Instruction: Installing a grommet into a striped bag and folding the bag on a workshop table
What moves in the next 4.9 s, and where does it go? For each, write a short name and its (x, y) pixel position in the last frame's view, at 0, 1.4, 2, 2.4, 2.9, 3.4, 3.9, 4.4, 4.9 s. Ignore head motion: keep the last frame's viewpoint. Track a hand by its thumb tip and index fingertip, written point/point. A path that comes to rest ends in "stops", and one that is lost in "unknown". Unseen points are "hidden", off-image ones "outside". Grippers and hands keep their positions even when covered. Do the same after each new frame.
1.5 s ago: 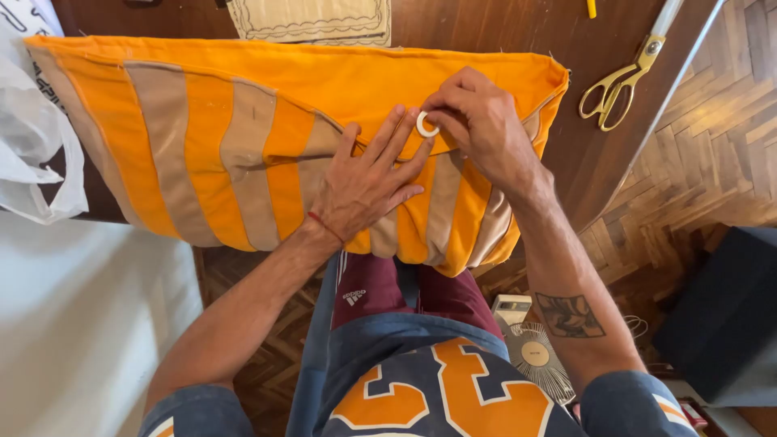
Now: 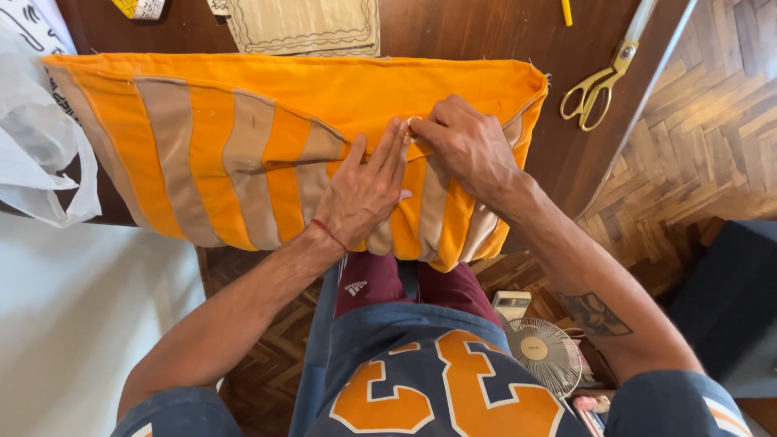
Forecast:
orange and beige striped bag: (310, 152) (314, 151) (316, 153) (320, 156) (322, 155) (321, 151) (324, 152) stops
white grommet ring: (414, 126) (409, 129) (408, 128) (408, 128) (411, 130) (414, 133) (418, 135) (417, 146) (422, 148)
left hand: (413, 188)/(407, 141) (405, 188)/(406, 135) (411, 141)/(405, 139) (403, 128)/(405, 120) (400, 126)/(406, 119) (399, 123)/(401, 117) (412, 135)/(409, 126) (411, 149)/(408, 151) (422, 159)/(420, 154)
right hand: (416, 132)/(414, 128) (421, 123)/(420, 123) (423, 119)/(419, 123) (418, 130)/(418, 128) (413, 131)/(416, 126) (412, 133)/(417, 127) (418, 148)/(429, 122) (436, 162)/(442, 142) (432, 158)/(436, 144)

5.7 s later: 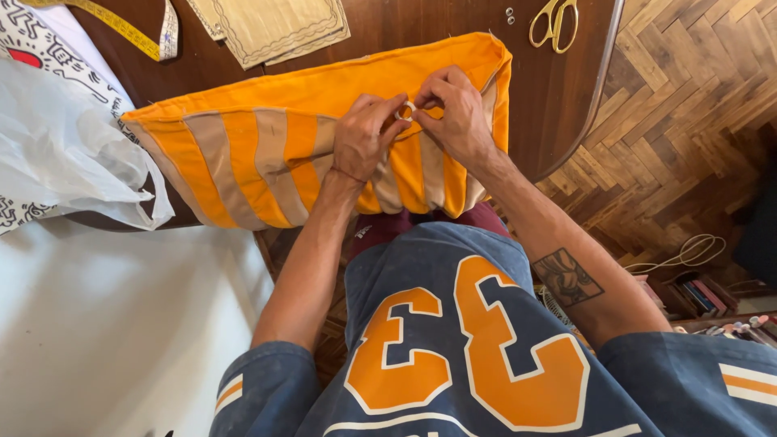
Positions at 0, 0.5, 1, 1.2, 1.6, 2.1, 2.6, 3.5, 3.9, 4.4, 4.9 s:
orange and beige striped bag: (328, 141) (328, 141) (328, 141) (328, 141) (328, 141) (331, 146) (331, 152) (318, 154) (324, 146) (331, 149) (331, 148)
left hand: (412, 120)/(405, 96) (411, 126)/(400, 107) (406, 127)/(400, 103) (405, 120)/(401, 94) (397, 115)/(394, 119) (396, 122)/(400, 117) (391, 135)/(388, 130) (394, 129)/(391, 124) (392, 124)/(392, 120) (392, 147)/(393, 122) (394, 144)/(392, 116)
right hand: (416, 112)/(417, 105) (418, 113)/(418, 106) (419, 105)/(413, 101) (419, 102)/(414, 98) (409, 100)/(408, 96) (413, 129)/(408, 122) (406, 151)/(402, 129) (408, 118)/(410, 108) (411, 121)/(411, 118) (418, 139)/(407, 126) (430, 134)/(408, 117)

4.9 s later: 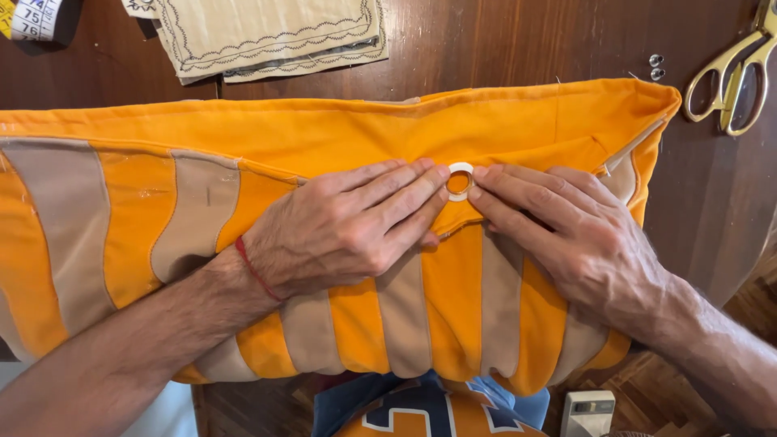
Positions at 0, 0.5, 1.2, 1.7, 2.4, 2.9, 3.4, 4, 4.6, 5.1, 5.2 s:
orange and beige striped bag: (322, 231) (293, 231) (277, 238) (283, 232) (298, 223) (317, 213) (325, 223) (315, 227) (320, 229) stops
white grommet ring: (459, 182) (457, 174) (450, 177) (446, 178) (445, 172) (445, 150) (436, 174) hidden hidden (452, 179) (451, 178)
left hand: (444, 235)/(445, 185) (446, 179)/(428, 191) (455, 167)/(427, 185) (428, 172)/(390, 162) (427, 151)/(441, 169) (428, 126)/(415, 159) (426, 169)/(412, 179) (395, 173)/(399, 183) (383, 166)/(386, 178) (446, 158)/(448, 162) (431, 165)/(436, 174)
right hand: (514, 224)/(474, 190) (510, 225)/(472, 183) (447, 181)/(482, 188) (444, 185)/(472, 185) (454, 177)/(453, 169) (452, 160)/(467, 156) (438, 191)/(458, 177) (428, 198)/(447, 182) (424, 170)/(431, 178) (447, 195)/(468, 178) (446, 198)/(466, 180)

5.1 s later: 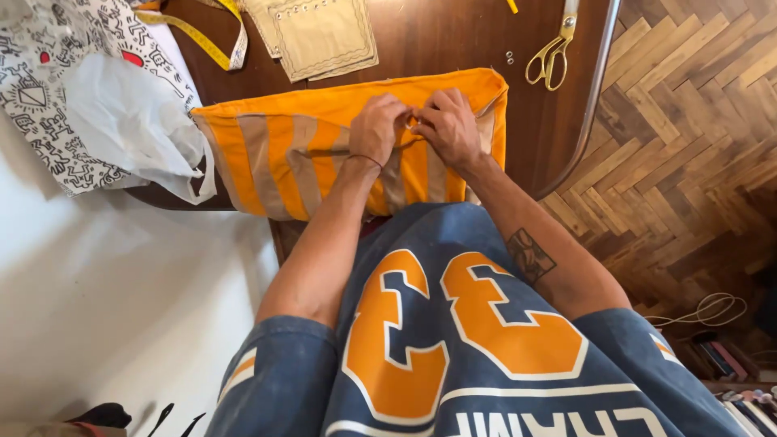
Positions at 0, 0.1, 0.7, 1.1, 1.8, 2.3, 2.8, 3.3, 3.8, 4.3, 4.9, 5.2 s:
right hand: (408, 130)/(419, 121) (409, 131)/(419, 122) (421, 116)/(432, 116) (419, 119)/(432, 125) (431, 120)/(433, 133) (428, 120)/(435, 130) (422, 123)/(439, 122) (417, 128)/(420, 127) (428, 127)/(426, 127) (420, 132)/(425, 126) (423, 130)/(431, 127) (429, 133)/(430, 128)

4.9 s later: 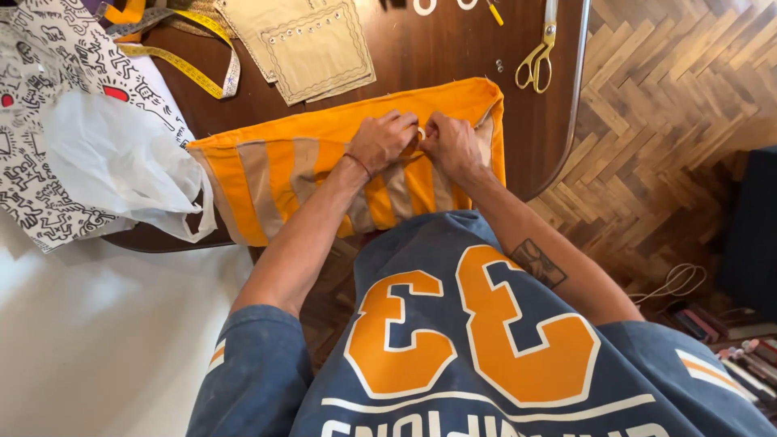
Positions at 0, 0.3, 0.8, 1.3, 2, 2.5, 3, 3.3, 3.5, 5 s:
orange and beige striped bag: (354, 165) (358, 161) (357, 159) (358, 164) (361, 160) (354, 162) (355, 159) (355, 160) (356, 161) (365, 134)
white grommet ring: (420, 135) (420, 133) hidden hidden (421, 138) hidden hidden hidden hidden (434, 83)
left hand: (414, 134)/(413, 134) (415, 135)/(416, 136) (417, 140)/(410, 138) (416, 144)/(413, 137) (419, 144)/(410, 134) (416, 139)/(408, 134) (409, 142)/(407, 135) (408, 134)/(411, 134) (414, 130)/(418, 129) (417, 117)/(407, 76)
right hand: (425, 140)/(432, 136) (429, 143)/(431, 137) (427, 139)/(433, 129) (425, 136)/(417, 112) (430, 145)/(437, 136) (416, 135)/(416, 147) (419, 133)/(424, 132) (422, 144)/(425, 142) (416, 140)/(430, 140) (443, 94)/(446, 88)

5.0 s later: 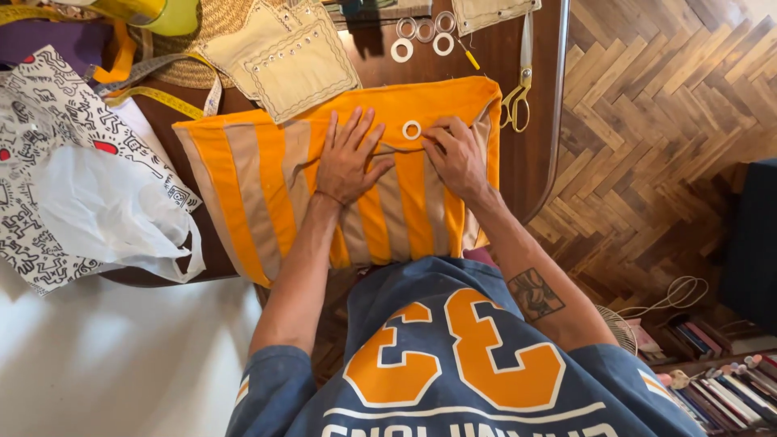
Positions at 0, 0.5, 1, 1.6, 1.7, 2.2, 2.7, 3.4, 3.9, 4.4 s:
white grommet ring: (412, 130) (409, 129) (404, 123) (401, 116) stops
left hand: (396, 162)/(385, 124) (412, 138)/(407, 117) (402, 136)/(403, 115) (401, 127)/(395, 102) (405, 132)/(396, 107) (405, 147)/(395, 132) (402, 128)/(399, 112) (414, 144)/(407, 135) (420, 163)/(412, 159) (421, 166)/(413, 165)
right hand: (420, 141)/(424, 135) (423, 148)/(422, 139) (427, 151)/(419, 135) (428, 155)/(420, 132) (435, 150)/(428, 127) (438, 127)/(437, 116) (408, 128)/(410, 110) (421, 141)/(417, 135) (424, 159)/(422, 160) (425, 158)/(422, 153)

